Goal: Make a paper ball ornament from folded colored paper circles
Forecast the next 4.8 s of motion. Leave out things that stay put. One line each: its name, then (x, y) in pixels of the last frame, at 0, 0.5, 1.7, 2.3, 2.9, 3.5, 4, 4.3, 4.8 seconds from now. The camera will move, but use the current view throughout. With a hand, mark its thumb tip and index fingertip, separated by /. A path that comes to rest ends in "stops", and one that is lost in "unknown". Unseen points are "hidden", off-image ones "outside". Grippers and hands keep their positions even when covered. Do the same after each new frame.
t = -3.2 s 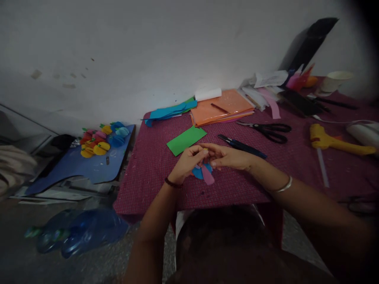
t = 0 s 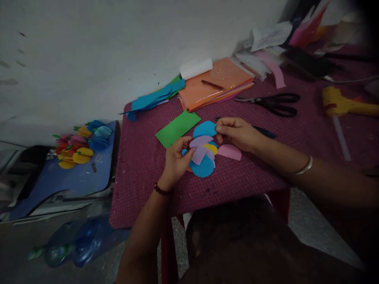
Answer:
blue folded paper circle: (205, 129) (223, 158) stops
lavender paper circle: (201, 141) (204, 150) (202, 147) (210, 151) (211, 155) (208, 149) (209, 146) stops
left hand: (196, 148)/(194, 142) (194, 150)/(199, 148) (199, 150)/(193, 163) (216, 173)/(204, 170) (210, 162)/(206, 169) (206, 153)/(204, 160) (204, 150)/(200, 157) (205, 152)/(201, 156) (210, 158)/(204, 160)
right hand: (213, 128)/(220, 135) (216, 151)/(207, 145) (210, 142)/(212, 147) (210, 146)/(210, 147) (209, 149)/(210, 150) (207, 143)/(210, 145) (208, 140)/(209, 141) (208, 141)/(209, 141) (208, 142)/(210, 144)

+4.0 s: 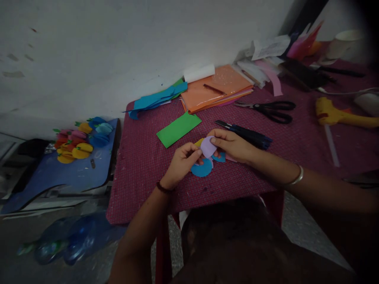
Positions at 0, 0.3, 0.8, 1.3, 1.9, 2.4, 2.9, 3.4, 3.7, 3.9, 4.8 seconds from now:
lavender paper circle: (208, 147) (208, 147) (210, 148) (211, 153) (210, 152) (201, 144) (206, 153) (238, 107) (233, 126) (228, 136) (226, 135)
lavender folded paper piece: (198, 156) (198, 156) (198, 156) (198, 156) (198, 156) (198, 156) (198, 156) (198, 156) (199, 153) (197, 155) (194, 146)
blue paper circles bunch: hidden hidden hidden hidden hidden hidden hidden (189, 154) (189, 154) (191, 161) (205, 147)
left hand: (203, 150)/(199, 156) (205, 151)/(201, 156) (209, 157)/(203, 159) (211, 159)/(205, 163) (211, 157)/(205, 162) (201, 148)/(197, 150) (201, 149)/(200, 145) (188, 142)/(188, 141) (199, 159)/(196, 151) (201, 168)/(196, 152) (204, 152)/(202, 152)
right hand: (207, 141)/(208, 142) (207, 141)/(208, 142) (207, 143)/(209, 145) (206, 144)/(209, 148) (207, 144)/(209, 148) (208, 138)/(206, 144) (205, 146)/(208, 148) (233, 114)/(235, 123) (230, 126)/(231, 129) (225, 135)/(230, 136) (210, 142)/(216, 146)

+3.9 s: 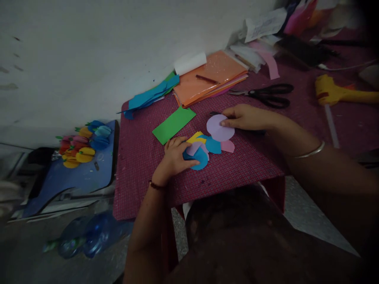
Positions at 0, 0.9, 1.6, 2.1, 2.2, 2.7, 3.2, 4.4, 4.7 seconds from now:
lavender paper circle: (220, 128) (211, 129) stops
lavender folded paper piece: (192, 149) (185, 141) (200, 133) (207, 124) (214, 134) (210, 144) (210, 152) stops
blue paper circles bunch: (187, 155) (197, 140) (195, 142) (192, 137) (192, 135) (186, 138) (194, 139) (195, 143) (194, 143)
left hand: (198, 162)/(192, 146) (197, 146)/(197, 146) (192, 141)/(193, 149) (185, 138)/(186, 140) (184, 138)/(185, 140) (186, 142)/(187, 142) (196, 145)/(197, 144) (202, 146)/(199, 149) (202, 145)/(198, 148)
right hand: (219, 127)/(224, 127) (200, 136)/(208, 139) (198, 138)/(205, 139) (205, 128)/(211, 130) (206, 126)/(212, 128) (212, 134)/(216, 134) (198, 150)/(196, 142) (200, 155)/(198, 149) (199, 156)/(193, 147)

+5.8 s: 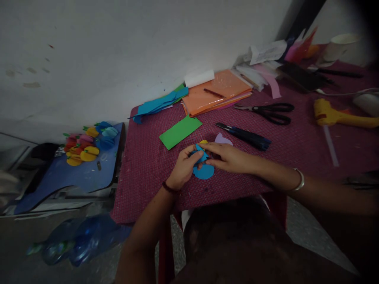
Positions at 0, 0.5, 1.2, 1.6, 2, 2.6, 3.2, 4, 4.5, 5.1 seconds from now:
blue paper circles bunch: (200, 154) (198, 155) (201, 152) (207, 152) (204, 147) (205, 144) (226, 169) stops
blue folded paper circle: (204, 172) (204, 172) (204, 172) (204, 172) (204, 172) (204, 172) (204, 172) (200, 168) (198, 177) (204, 183)
left hand: (205, 151)/(204, 153) (209, 153)/(201, 161) (206, 153)/(200, 160) (196, 146)/(195, 151) (189, 139)/(196, 136) (203, 135)/(199, 128) (220, 139)/(218, 122) (197, 173)/(198, 164) (192, 181)/(192, 176) (193, 188)/(196, 186)
right hand: (205, 163)/(193, 148) (206, 162)/(195, 152) (206, 154)/(205, 156) (210, 145)/(214, 146) (207, 141)/(213, 138) (206, 138)/(213, 138) (210, 138)/(209, 135) (212, 161)/(213, 165) (211, 159)/(210, 162) (209, 179)/(199, 171)

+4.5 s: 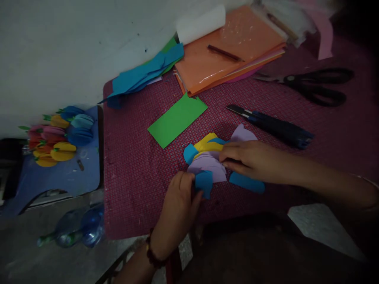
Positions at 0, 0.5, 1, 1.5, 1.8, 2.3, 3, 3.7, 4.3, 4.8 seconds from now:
blue folded paper circle: (204, 183) (212, 194) (222, 165) (229, 165) (233, 175) stops
pink paper circles bunch: hidden (208, 193) (209, 173) (206, 157) (204, 161) (203, 159) (203, 162) (209, 163) (214, 169) (217, 174)
orange folded paper circle: hidden hidden (205, 183) (218, 178) (215, 183) (210, 192) stops
left hand: (196, 190)/(198, 186) (199, 202)/(203, 203) (209, 173)/(205, 175) (200, 157)/(196, 164) (202, 157)/(197, 163) (200, 154)/(197, 143) (205, 154)/(197, 164) (208, 160)/(206, 161) (214, 167)/(210, 163) (222, 175)/(218, 171)
right hand: (223, 163)/(221, 166) (222, 194)/(207, 183) (233, 160)/(225, 164) (231, 152)/(223, 150) (213, 154)/(201, 150) (211, 159)/(198, 152) (212, 167)/(213, 165) (218, 151)/(222, 155) (214, 151)/(211, 153) (213, 151)/(216, 154)

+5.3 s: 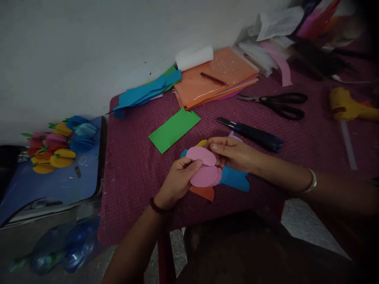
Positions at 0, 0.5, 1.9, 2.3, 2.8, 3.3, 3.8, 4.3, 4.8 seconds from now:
pink paper circles bunch: (204, 167) (205, 169) (209, 152) (203, 168) (231, 154) (246, 166) (259, 157) stops
orange folded paper circle: (204, 192) (204, 192) (204, 192) (204, 192) (204, 192) (205, 189) (202, 180) (200, 159) (204, 168)
left hand: (205, 160)/(204, 165) (205, 162)/(205, 165) (204, 162)/(201, 156) (196, 166)/(199, 168) (232, 154)/(218, 145) (199, 194)/(206, 184) (195, 182)/(195, 184) (206, 167)/(199, 157) (203, 174)/(200, 173)
right hand: (209, 146)/(208, 154) (212, 165)/(207, 159) (214, 144)/(219, 142) (212, 161)/(206, 165) (229, 149)/(225, 140) (249, 166)/(238, 160) (214, 179)/(211, 181) (206, 160)/(204, 160) (205, 167)/(207, 165)

